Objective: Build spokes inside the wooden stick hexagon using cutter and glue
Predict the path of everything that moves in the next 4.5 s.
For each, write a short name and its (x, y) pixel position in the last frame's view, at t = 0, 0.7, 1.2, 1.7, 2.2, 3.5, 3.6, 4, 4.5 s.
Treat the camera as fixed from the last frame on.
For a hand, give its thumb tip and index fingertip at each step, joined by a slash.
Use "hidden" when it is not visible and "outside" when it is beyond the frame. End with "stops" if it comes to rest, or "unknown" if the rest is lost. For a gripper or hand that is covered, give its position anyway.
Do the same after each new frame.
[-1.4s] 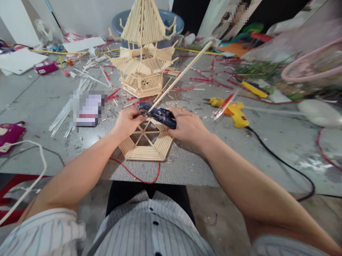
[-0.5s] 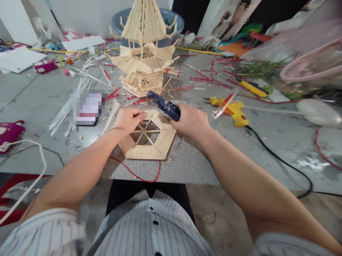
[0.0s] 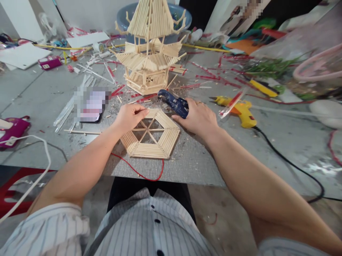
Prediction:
short wooden stick piece: (147, 109) (148, 112) hidden hidden hidden (155, 146) stops
wooden stick hexagon: (150, 134) (149, 141) (157, 130) (153, 136) hidden (150, 137) stops
left hand: (148, 111)/(144, 119) (149, 113)/(146, 119) (150, 117)/(148, 121) (151, 118)/(149, 123) unknown

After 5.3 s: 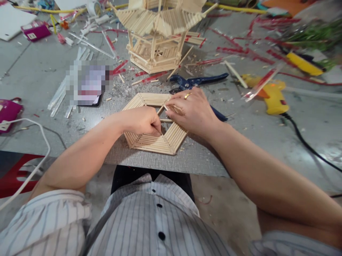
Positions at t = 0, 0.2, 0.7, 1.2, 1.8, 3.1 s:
blue cutter: (189, 83) (189, 83) (189, 83) (192, 87) (235, 24) outside
long wooden stick: (236, 74) (236, 74) (236, 74) (236, 74) hidden (237, 62)
short wooden stick piece: (161, 134) (161, 133) (160, 135) (159, 103) (157, 84) (159, 80)
left hand: (156, 135)/(158, 139) (157, 136)/(158, 140) (157, 137)/(158, 139) (159, 104)/(160, 106) (159, 89)/(157, 89) (164, 80)/(161, 87)
right hand: (167, 110)/(163, 109) (167, 110)/(163, 108) (187, 95)/(183, 92) (188, 104)/(197, 93) (227, 63)/(217, 80) (233, 70)/(240, 76)

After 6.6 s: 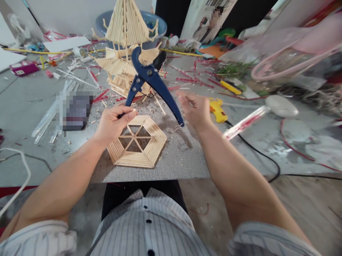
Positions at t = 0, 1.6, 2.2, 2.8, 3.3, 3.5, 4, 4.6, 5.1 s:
blue cutter: (151, 75) (177, 89) (151, 114) stops
left hand: (135, 112)/(136, 117) (136, 109)/(136, 113) (137, 115)/(136, 120) (134, 117)/(132, 123) stops
right hand: (179, 95)/(172, 90) (170, 114)/(167, 92) (161, 127)/(153, 108) (160, 128)/(153, 111) (160, 129)/(154, 113) (160, 129)/(155, 114) (158, 130)/(154, 114) (159, 130)/(156, 118) (159, 128)/(156, 115)

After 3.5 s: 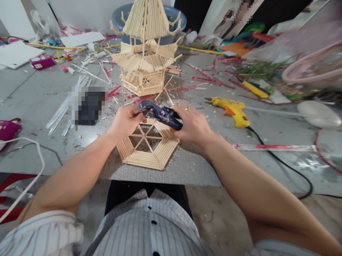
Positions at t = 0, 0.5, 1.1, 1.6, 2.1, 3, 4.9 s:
left hand: (145, 115)/(144, 122) (150, 113)/(144, 123) (153, 112)/(143, 124) (151, 111)/(143, 123) stops

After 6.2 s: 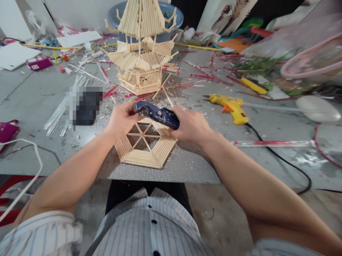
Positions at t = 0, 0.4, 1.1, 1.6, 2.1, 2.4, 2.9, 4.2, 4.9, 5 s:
blue cutter: (158, 114) (169, 103) (159, 113) (158, 113) (159, 113) (158, 114) (159, 114) (172, 102) (162, 110) (162, 110)
short wooden stick piece: (139, 114) (146, 109) (141, 110) (141, 110) (141, 110) (141, 111) (142, 114) (147, 115) (149, 148) (149, 149)
left hand: (149, 114)/(146, 113) (148, 111)/(145, 115) (147, 114)/(144, 119) (145, 113)/(143, 119) (144, 114)/(142, 120) (146, 114)/(142, 120) (146, 112)/(143, 119) (148, 117)/(148, 121) (147, 149)/(147, 151) (146, 150)/(148, 152)
right hand: (170, 128)/(168, 116) (174, 121)/(172, 103) (170, 127)/(166, 108) (170, 128)/(166, 111) (169, 128)/(165, 111) (170, 129)/(165, 112) (170, 129)/(166, 115) (176, 118)/(177, 103) (162, 125)/(170, 109) (162, 124)/(169, 109)

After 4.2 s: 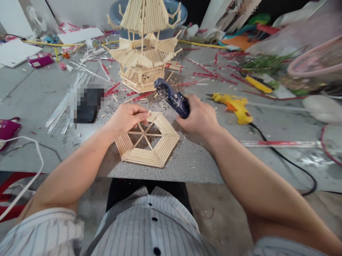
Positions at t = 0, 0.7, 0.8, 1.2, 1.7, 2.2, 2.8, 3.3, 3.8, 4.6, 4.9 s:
blue cutter: (174, 100) (164, 109) (163, 109) (164, 109) (163, 110) (163, 110) (179, 105) (183, 97) (185, 103) stops
yellow glue gun: (236, 107) (236, 107) (236, 107) (236, 107) (236, 107) (236, 107) (236, 107) (236, 107) (233, 99) (261, 66) (253, 61)
short wooden stick piece: (149, 113) (150, 146) (151, 147) (152, 147) (152, 147) (151, 150) (148, 146) (152, 143) (154, 139) (155, 137) (150, 113)
left hand: (150, 115)/(150, 119) (148, 148)/(149, 150) (147, 148)/(149, 150) (147, 148)/(149, 150) (149, 149)/(149, 151) (143, 149)/(151, 153) (143, 146)/(149, 149) (148, 145)/(145, 146) (150, 142)/(147, 143) (154, 139)/(150, 140) (151, 116)/(146, 117)
right hand: (178, 117)/(180, 101) (164, 123)/(172, 107) (164, 123)/(171, 108) (162, 124)/(169, 108) (163, 125)/(169, 108) (163, 124)/(169, 108) (175, 118)/(187, 104) (176, 110)/(193, 95) (235, 95)/(232, 95) (240, 89)/(246, 85) (215, 93)/(223, 86)

